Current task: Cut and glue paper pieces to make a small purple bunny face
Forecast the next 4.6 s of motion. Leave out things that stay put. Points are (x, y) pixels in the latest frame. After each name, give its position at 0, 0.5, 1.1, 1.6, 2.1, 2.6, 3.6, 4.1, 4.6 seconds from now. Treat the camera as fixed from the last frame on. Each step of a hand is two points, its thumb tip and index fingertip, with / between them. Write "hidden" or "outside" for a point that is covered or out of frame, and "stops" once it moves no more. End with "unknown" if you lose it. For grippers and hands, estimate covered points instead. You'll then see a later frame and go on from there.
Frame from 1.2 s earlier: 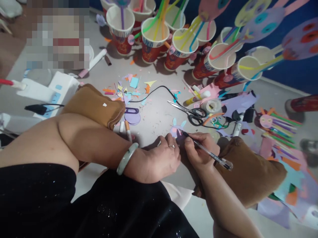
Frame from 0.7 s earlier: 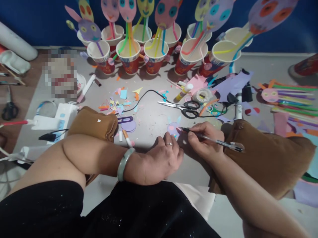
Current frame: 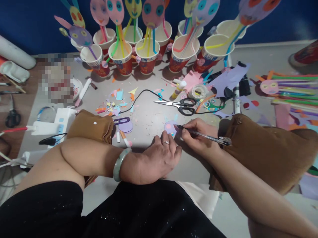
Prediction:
clear pen with black tip: (203, 134) (203, 135) (204, 135) (206, 136) (207, 136) (207, 136) (208, 137) (212, 134) (213, 134)
right hand: (183, 128)/(185, 131) (183, 129)/(186, 131) (184, 129)/(186, 131) (185, 129)/(187, 130) (185, 129)/(187, 130) (185, 129)/(187, 130) (186, 130)/(187, 131) (188, 127)/(191, 129) (190, 125)/(193, 128)

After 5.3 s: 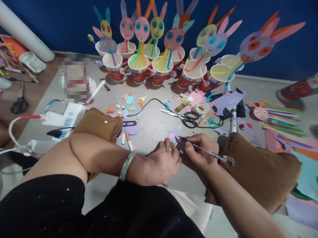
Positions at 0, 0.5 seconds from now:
clear pen with black tip: (206, 150) (199, 150)
right hand: (186, 141)/(186, 142) (180, 143)/(180, 142)

